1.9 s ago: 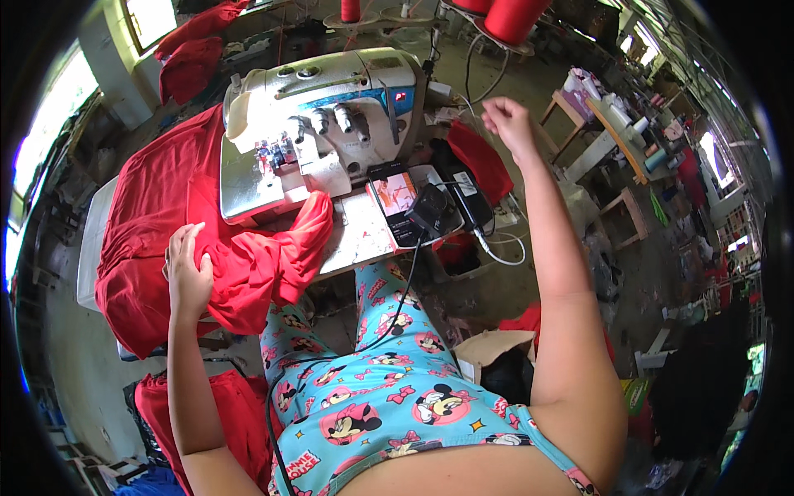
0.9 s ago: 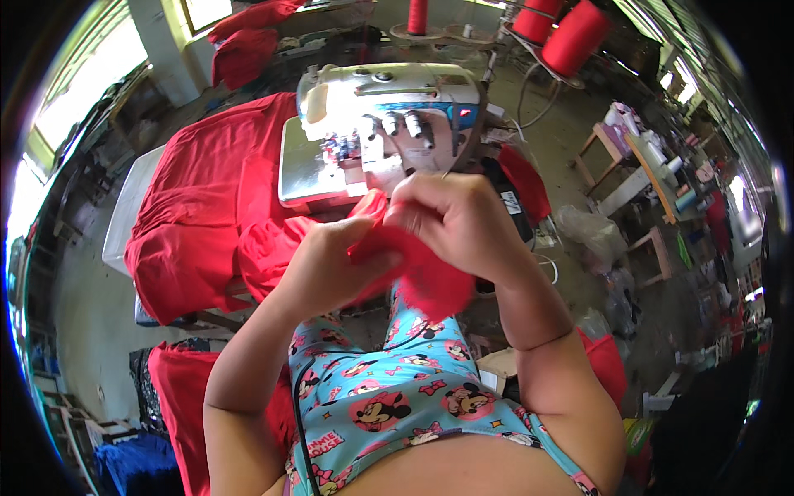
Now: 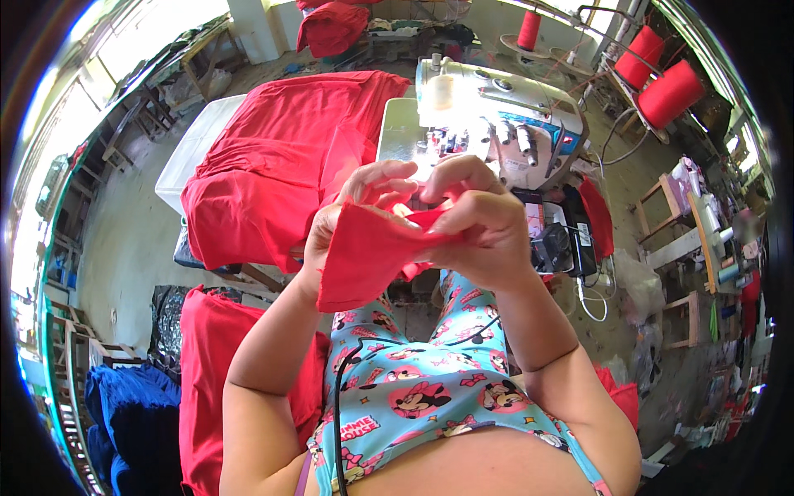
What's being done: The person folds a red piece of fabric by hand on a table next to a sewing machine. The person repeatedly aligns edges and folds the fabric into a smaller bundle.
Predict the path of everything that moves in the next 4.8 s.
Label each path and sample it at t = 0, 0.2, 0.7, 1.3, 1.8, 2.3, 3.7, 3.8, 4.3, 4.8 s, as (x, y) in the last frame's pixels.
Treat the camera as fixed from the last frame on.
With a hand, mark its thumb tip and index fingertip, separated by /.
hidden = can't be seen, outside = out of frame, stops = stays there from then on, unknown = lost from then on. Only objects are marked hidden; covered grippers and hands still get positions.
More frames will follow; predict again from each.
small red fabric piece: (368, 254) (379, 268) (371, 289) (387, 265) (388, 263) (391, 263) (376, 262) (375, 262) (376, 264) (316, 228)
red garment: (416, 221) (416, 221) (416, 221) (341, 203) (344, 210) (340, 212) (372, 246) (378, 246) (388, 248) (378, 229)
left hand: (379, 243)/(400, 227) (323, 250)/(356, 244) (328, 249)/(320, 248) (362, 233)/(349, 233) (366, 230)/(351, 231) (365, 228)/(353, 231) (331, 247)/(317, 248) (333, 245)/(319, 245) (323, 243)/(317, 254) (312, 152)/(310, 157)
right hand: (413, 262)/(439, 238) (421, 290)/(446, 256) (392, 256)/(396, 250) (379, 221)/(383, 207) (387, 198)/(388, 199) (370, 230)/(379, 207) (337, 225)/(332, 216) (339, 224)/(335, 214) (345, 227)/(342, 219) (331, 168)/(338, 166)

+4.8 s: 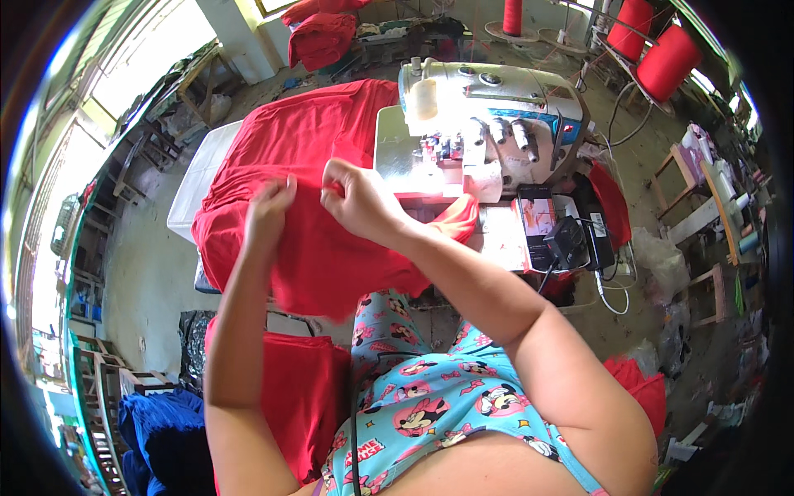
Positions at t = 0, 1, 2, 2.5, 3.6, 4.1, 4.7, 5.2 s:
red garment: (372, 258) (386, 227) (391, 222) (395, 234) (378, 214) (379, 209) (378, 224) (378, 215)
left hand: (305, 179)/(306, 183) (412, 156)/(411, 146) (386, 148)/(390, 143) (411, 176)/(415, 171) (452, 243)/(442, 231) (405, 220)/(402, 203) (380, 158)/(383, 156) (401, 210)/(392, 163)
right hand: (327, 193)/(333, 190) (436, 181)/(438, 187) (444, 181)/(439, 181) (447, 208)/(443, 196) (432, 155)/(421, 146) (451, 223)/(437, 205) (453, 189)/(447, 170) (407, 164)/(411, 151)

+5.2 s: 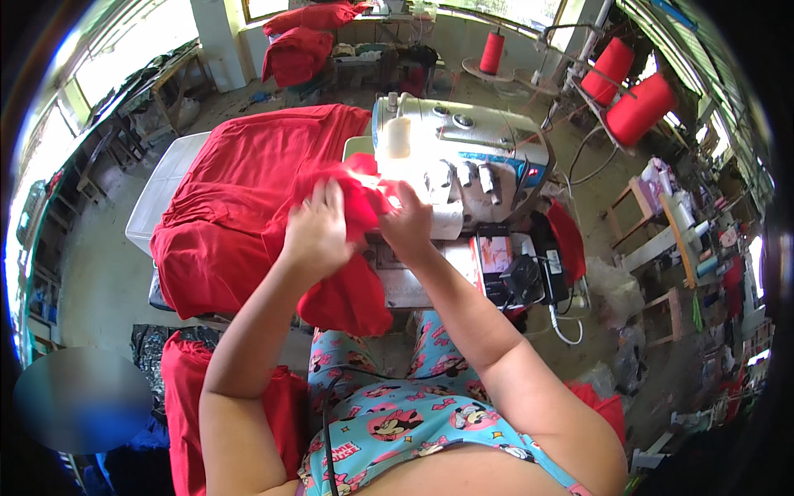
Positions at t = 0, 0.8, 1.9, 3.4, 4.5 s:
red garment: (341, 248) (350, 249) (336, 274) (350, 281) (334, 217)
left hand: (364, 245)/(359, 197) (356, 201)/(359, 180) (371, 268)/(366, 253) (353, 251)/(350, 235) (365, 290)/(345, 286)
right hand: (373, 198)/(379, 186) (387, 239)/(403, 256) (399, 273)/(405, 279) (406, 258)/(412, 259) (339, 272)/(328, 262)

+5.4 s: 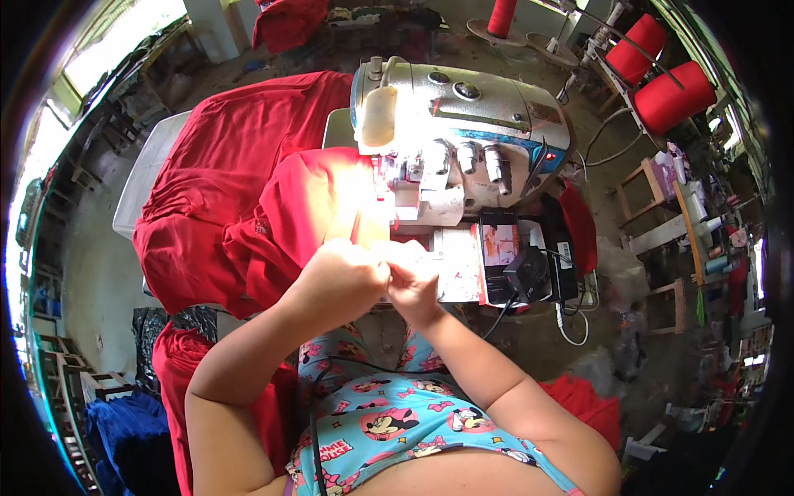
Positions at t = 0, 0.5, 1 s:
red garment: (310, 211) (304, 222) (301, 226)
left hand: (378, 281)/(365, 279) (381, 200)/(377, 198) (384, 233)/(379, 214)
right hand: (384, 270)/(376, 252) (374, 231)/(374, 218) (348, 280)/(352, 253)

